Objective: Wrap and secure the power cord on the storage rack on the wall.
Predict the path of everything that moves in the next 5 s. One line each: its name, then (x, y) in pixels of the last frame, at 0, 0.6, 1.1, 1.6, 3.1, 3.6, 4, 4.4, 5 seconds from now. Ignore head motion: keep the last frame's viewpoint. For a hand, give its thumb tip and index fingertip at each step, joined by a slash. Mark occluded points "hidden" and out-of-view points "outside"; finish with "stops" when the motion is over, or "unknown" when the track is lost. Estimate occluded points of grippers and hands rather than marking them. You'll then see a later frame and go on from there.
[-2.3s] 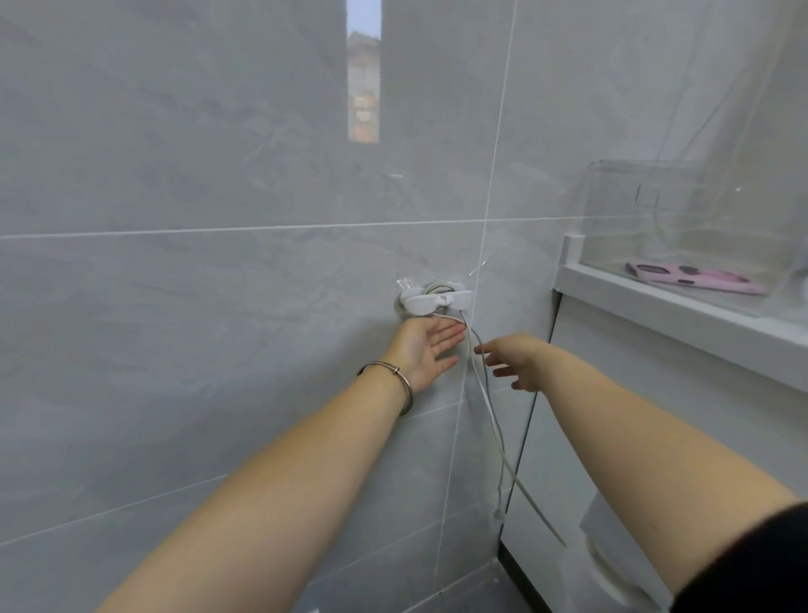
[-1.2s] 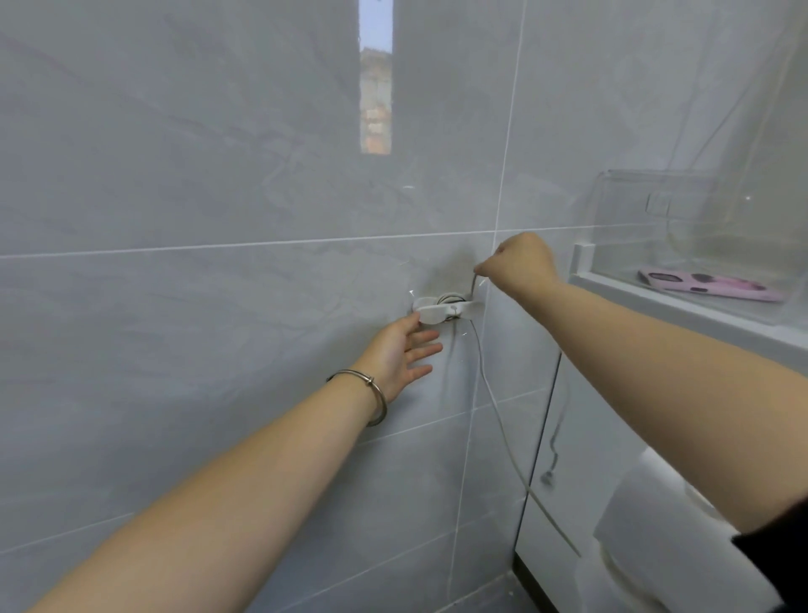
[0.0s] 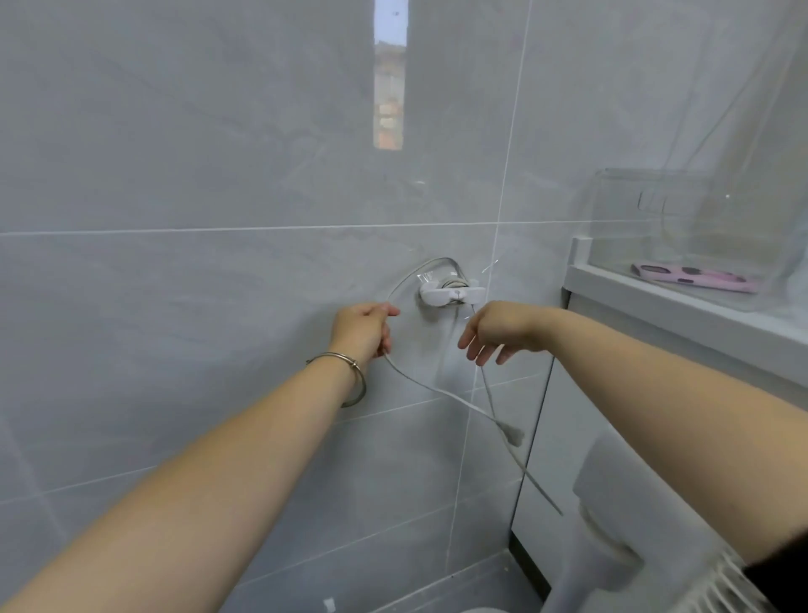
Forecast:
white power cord with plug: (448, 262) (442, 283) (409, 311) (418, 321) (481, 321) (478, 319) (480, 321) (479, 322) (489, 310)
left hand: (382, 308)/(398, 316) (354, 340)/(351, 353) (356, 347)/(362, 347) (399, 356)/(396, 362) (453, 325)/(469, 309) (450, 322)/(461, 306) (434, 317)/(445, 299) (408, 318)/(411, 297) (476, 339)/(485, 325)
right hand: (482, 334)/(462, 350) (483, 312)/(472, 294) (463, 313)/(440, 286) (476, 312)/(438, 293) (496, 340)/(485, 334) (493, 303)/(501, 311) (495, 272)/(520, 280) (494, 260)/(504, 262) (488, 249)/(474, 254)

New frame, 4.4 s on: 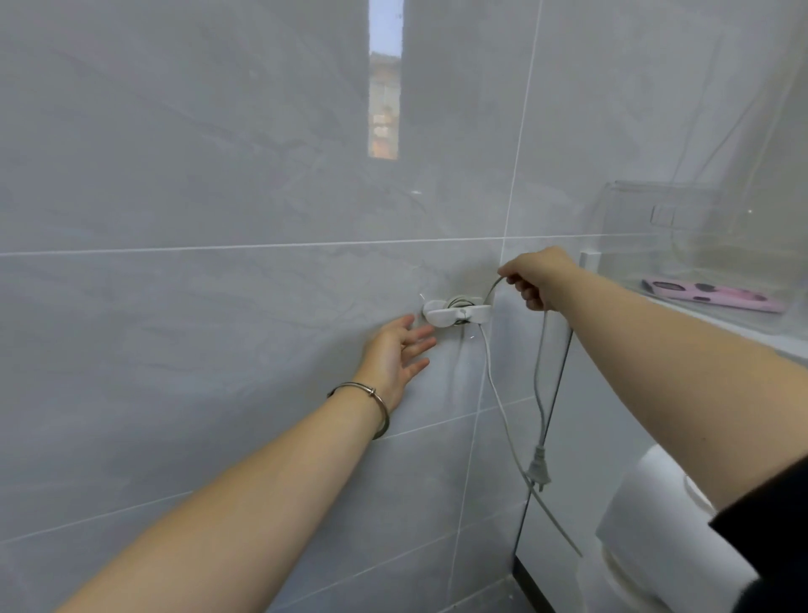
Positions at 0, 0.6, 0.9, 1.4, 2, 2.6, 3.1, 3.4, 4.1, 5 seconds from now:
white power cord with plug: (486, 344) (498, 332) (487, 336) (447, 285) (441, 296) (424, 335) (438, 340) (440, 340) (473, 345) (484, 342)
left hand: (411, 340)/(413, 317) (487, 365)/(494, 348) (484, 340)/(481, 326) (391, 300)/(394, 315) (385, 321)/(387, 320) (399, 366)/(400, 361) (433, 370)/(432, 379) (444, 365)/(451, 377) (470, 361)/(480, 343) (446, 348)/(459, 318)
right hand: (501, 277)/(513, 280) (497, 266)/(482, 272) (483, 271)/(473, 278) (493, 310)/(485, 296) (471, 323)/(465, 289) (480, 330)/(450, 295) (484, 319)/(447, 294) (479, 315)/(448, 293) (537, 313)/(519, 305) (504, 316)/(514, 325)

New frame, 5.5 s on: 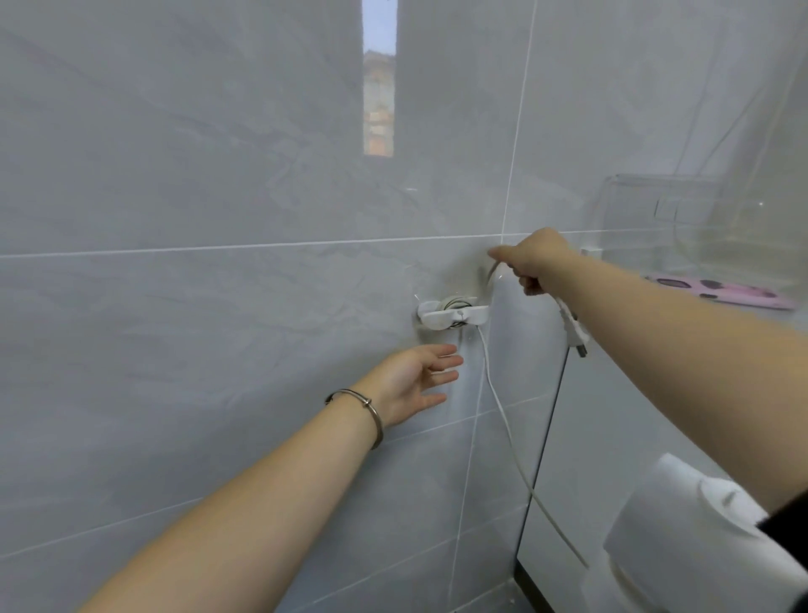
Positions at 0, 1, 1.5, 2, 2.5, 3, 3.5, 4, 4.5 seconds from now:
white power cord with plug: (484, 341) (458, 273) (432, 287) (432, 297) (416, 336) (437, 350) (442, 347) (481, 337) (481, 337)
left hand: (442, 366)/(457, 349) (432, 309)/(437, 322) (372, 305)/(385, 318) (378, 325)/(388, 339) (377, 361)/(384, 359) (415, 384)/(422, 387) (452, 374)/(456, 383) (479, 359)/(484, 339) (441, 345)/(452, 326)
right hand: (490, 251)/(514, 266) (480, 280)/(472, 288) (482, 327)/(465, 315) (479, 327)/(464, 304) (475, 324)/(450, 294) (471, 315)/(446, 298) (523, 311)/(504, 300) (503, 361)/(496, 367) (518, 307)/(507, 305)

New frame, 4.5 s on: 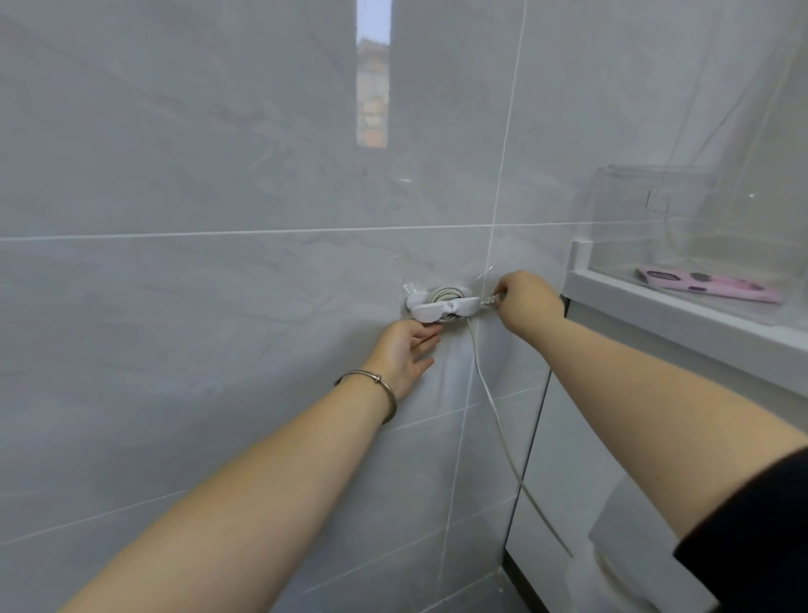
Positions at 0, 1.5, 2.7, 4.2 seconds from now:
white power cord with plug: (471, 329) (451, 332) (468, 325) (469, 316)
left hand: (429, 337)/(442, 317) (393, 320)/(409, 297) (446, 314)/(440, 308) (446, 302)/(441, 290)
right hand: (508, 299)/(497, 297) (466, 343)/(471, 356) (469, 290)/(474, 296) (460, 277)/(466, 277)

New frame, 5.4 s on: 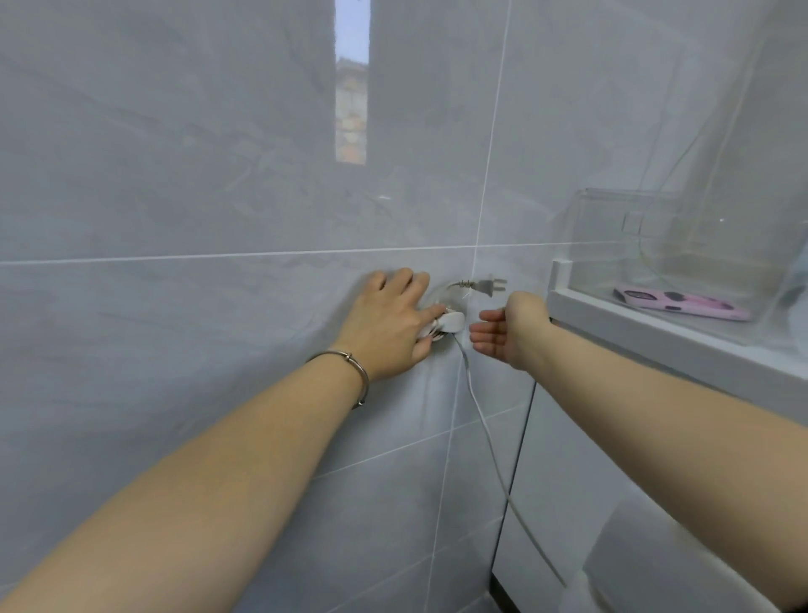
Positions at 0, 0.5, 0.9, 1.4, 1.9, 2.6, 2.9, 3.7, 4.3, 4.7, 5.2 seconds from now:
white power cord with plug: (460, 344) (441, 326) (442, 325) (441, 324) (449, 324) (447, 324) (448, 325) (432, 323) (432, 326) stops
left hand: (423, 335)/(429, 312) (417, 334)/(415, 302) (408, 341)/(414, 304) (414, 332)/(425, 327) (425, 340)/(422, 338) (433, 331)/(427, 335) (427, 326)/(429, 325) (415, 333)/(422, 299) (413, 329)/(420, 298) (410, 333)/(422, 297) (404, 343)/(421, 306)
right hand: (502, 312)/(482, 320) (444, 319)/(444, 344) (442, 327)/(447, 339) (440, 322)/(442, 321) (446, 327)/(450, 325) (446, 308)/(449, 312) (448, 275)/(452, 278) (432, 323)/(435, 344) (432, 335)/(429, 345) (441, 330)/(440, 354) (440, 329)/(441, 343)

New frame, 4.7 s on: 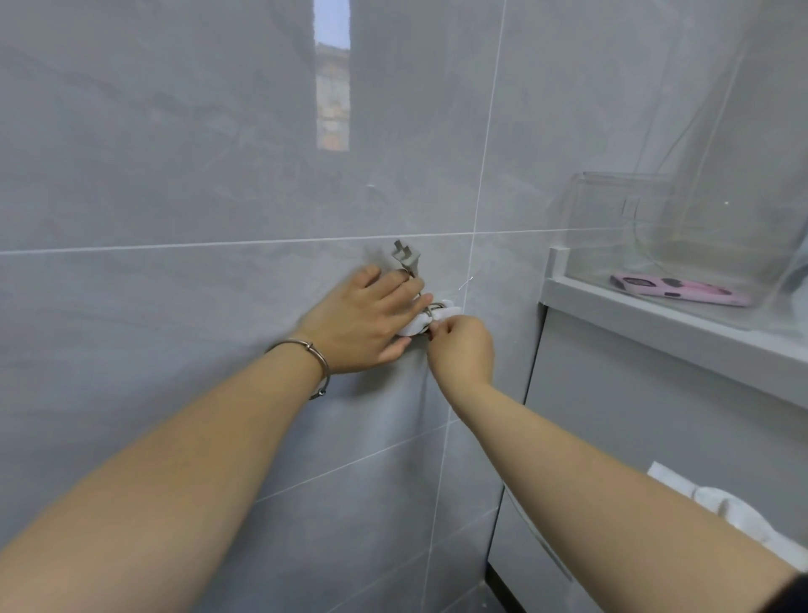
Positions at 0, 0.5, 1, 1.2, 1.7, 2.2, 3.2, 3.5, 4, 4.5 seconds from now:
white power cord with plug: (429, 319) (433, 320) (431, 323) (430, 322) (431, 322) (433, 318) (413, 295) (405, 302) (406, 318) (412, 317)
left hand: (407, 327)/(418, 288) (401, 337)/(418, 298) (400, 342)/(412, 300) (399, 341)/(416, 302) (399, 338)/(411, 298) (400, 339)/(410, 295) (345, 296)/(364, 296) (345, 328)/(357, 328) (353, 332)/(354, 345) (374, 354)/(371, 335)
right hand: (438, 322)/(439, 347) (437, 321)/(438, 336) (423, 330)/(418, 339) (422, 327)/(416, 339) (433, 328)/(432, 346) (434, 318)/(432, 331) (432, 295)/(432, 295) (440, 298)/(432, 297) (436, 311)/(428, 308) (446, 317)/(422, 311)

